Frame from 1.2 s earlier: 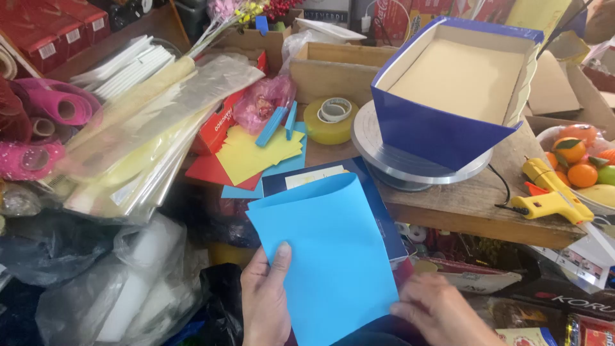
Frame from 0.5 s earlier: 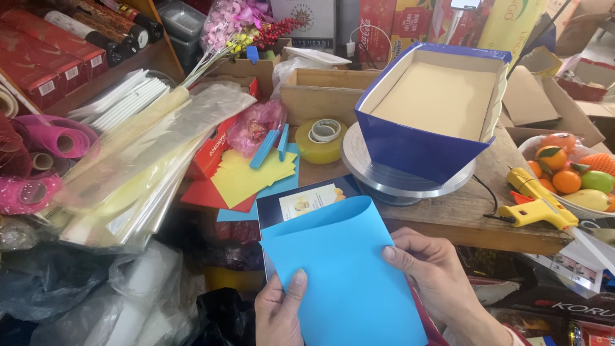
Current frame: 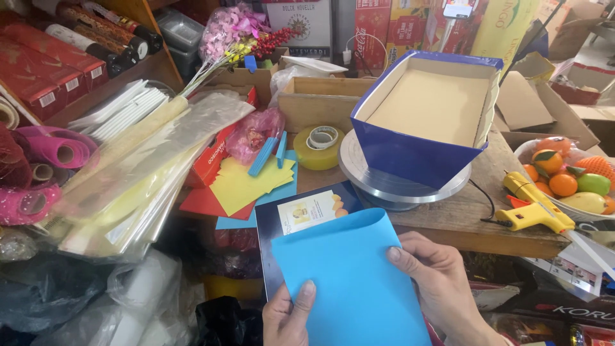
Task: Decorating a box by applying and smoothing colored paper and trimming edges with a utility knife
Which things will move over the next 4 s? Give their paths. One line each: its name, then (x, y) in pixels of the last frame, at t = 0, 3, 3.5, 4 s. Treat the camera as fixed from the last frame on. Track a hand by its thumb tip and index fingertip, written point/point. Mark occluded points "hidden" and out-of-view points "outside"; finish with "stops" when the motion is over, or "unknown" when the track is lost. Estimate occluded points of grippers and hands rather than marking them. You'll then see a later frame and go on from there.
light blue paper sheet: (351, 284) hidden hidden (302, 246)
dark blue cookie box: (312, 226) hidden hidden (340, 254)

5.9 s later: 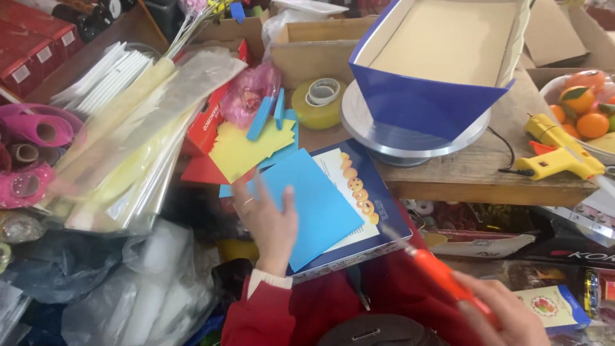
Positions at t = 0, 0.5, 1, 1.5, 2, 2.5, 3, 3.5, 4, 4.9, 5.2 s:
orange utility knife: (444, 279) (405, 284) (405, 285) (393, 276) (393, 269) (393, 268) (392, 272) (391, 270) (383, 262) (371, 246) (368, 245)
left hand: (291, 189)/(257, 174) (316, 189)/(299, 170) (312, 187)/(293, 172) (314, 190)/(294, 172) (317, 193)/(300, 172) (317, 192)/(301, 171) (318, 195)/(304, 173) stops
right hand: (463, 305)/(457, 275) (427, 309)/(415, 281) (429, 311)/(417, 281) (413, 297)/(405, 267) (416, 290)/(408, 262) (417, 290)/(408, 264) (419, 292)/(409, 266) (416, 290)/(407, 264) (408, 282)/(399, 256) (395, 263)/(386, 239) (391, 261)/(383, 236)

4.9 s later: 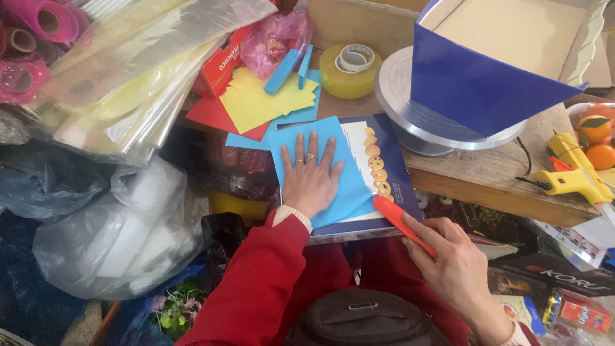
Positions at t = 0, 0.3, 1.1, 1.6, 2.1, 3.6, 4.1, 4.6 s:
light blue paper sheet: (323, 173) (323, 173) (323, 173) (323, 173) (323, 173) (340, 182) (334, 175) (318, 169)
orange utility knife: (399, 221) (397, 219) (385, 192) (380, 176) (372, 143) (460, 158) stops
left hand: (342, 164)/(331, 139) (342, 164)/(331, 140) (343, 165)/(334, 143) (345, 167)/(336, 144) (346, 167)/(336, 145) (389, 216)/(349, 152) (322, 225)/(330, 206) (310, 215)/(317, 199)
right hand: (409, 244)/(405, 219) (406, 241)/(403, 215) (395, 214)/(392, 193) (387, 196)/(386, 176) (379, 164)/(378, 144) (395, 227)/(398, 197) (377, 218)/(372, 206) outside

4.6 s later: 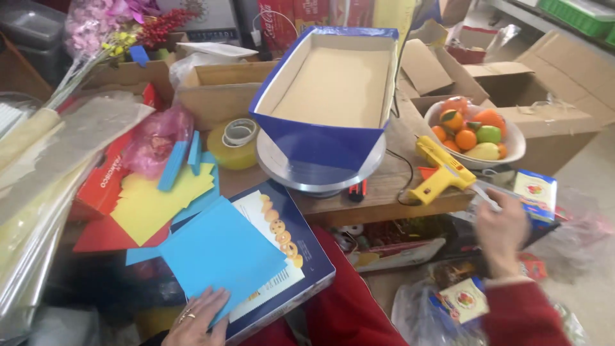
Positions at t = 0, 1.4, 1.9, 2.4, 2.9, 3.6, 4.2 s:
light blue paper sheet: (223, 258) (232, 249) (240, 240) (240, 236) (235, 234) (229, 239) (229, 238)
yellow hot glue gun: (444, 173) (422, 182) stops
left hand: (226, 313)/(229, 292) (213, 260)/(197, 222) unknown
right hand: (483, 202)/(484, 190) (288, 283)/(269, 271) (279, 282)/(276, 279) (273, 267)/(270, 268) (277, 262)/(274, 264) (276, 310)/(268, 268) (279, 309)/(270, 269)

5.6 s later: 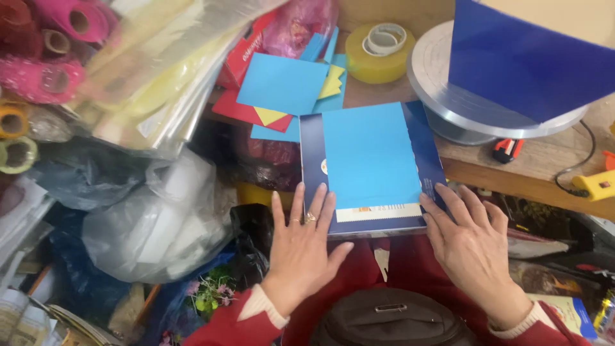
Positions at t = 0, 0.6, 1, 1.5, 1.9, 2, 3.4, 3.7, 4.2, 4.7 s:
light blue paper sheet: (370, 156) (343, 175) (234, 158) (346, 156) (367, 155) stops
left hand: (352, 243)/(332, 193) (331, 247)/(334, 247) (308, 193)/(294, 196) (373, 192)/(370, 198) (337, 209)/(349, 191) (333, 211)/(350, 195) (346, 213)/(358, 189) (374, 219)/(363, 193) (385, 232)/(368, 196) (385, 228)/(372, 195)
right hand: (427, 215)/(423, 198) (362, 259)/(364, 212) (400, 233)/(401, 205) (394, 209)/(388, 191) (397, 208)/(393, 195) (396, 208)/(390, 198) (388, 202)/(385, 191) (390, 205)/(380, 193) (389, 214)/(383, 202) (389, 214)/(383, 199)

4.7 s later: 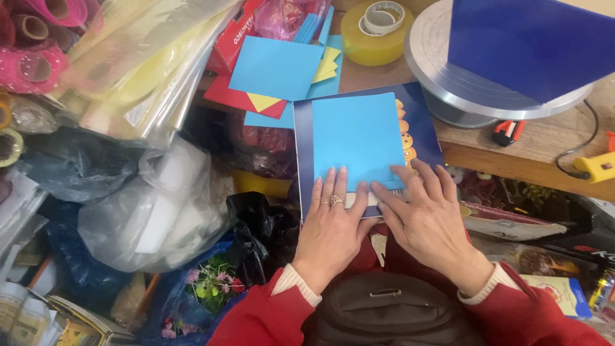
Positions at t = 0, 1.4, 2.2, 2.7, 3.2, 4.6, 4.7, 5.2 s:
light blue paper sheet: (357, 142) (353, 142) (346, 149) (356, 144) stops
left hand: (379, 218)/(365, 184) (332, 222)/(297, 184) (366, 181)/(362, 150) (344, 197)/(349, 187) (341, 174)/(344, 175) (385, 218)/(354, 178) (386, 218)/(354, 177) (407, 229)/(359, 176)
right hand: (383, 204)/(376, 188) (400, 200)/(399, 184) (390, 195)/(384, 180) (395, 190)/(389, 186) (391, 171)/(388, 167) (399, 189)/(394, 177) (409, 189)/(403, 175) (409, 191)/(400, 172)

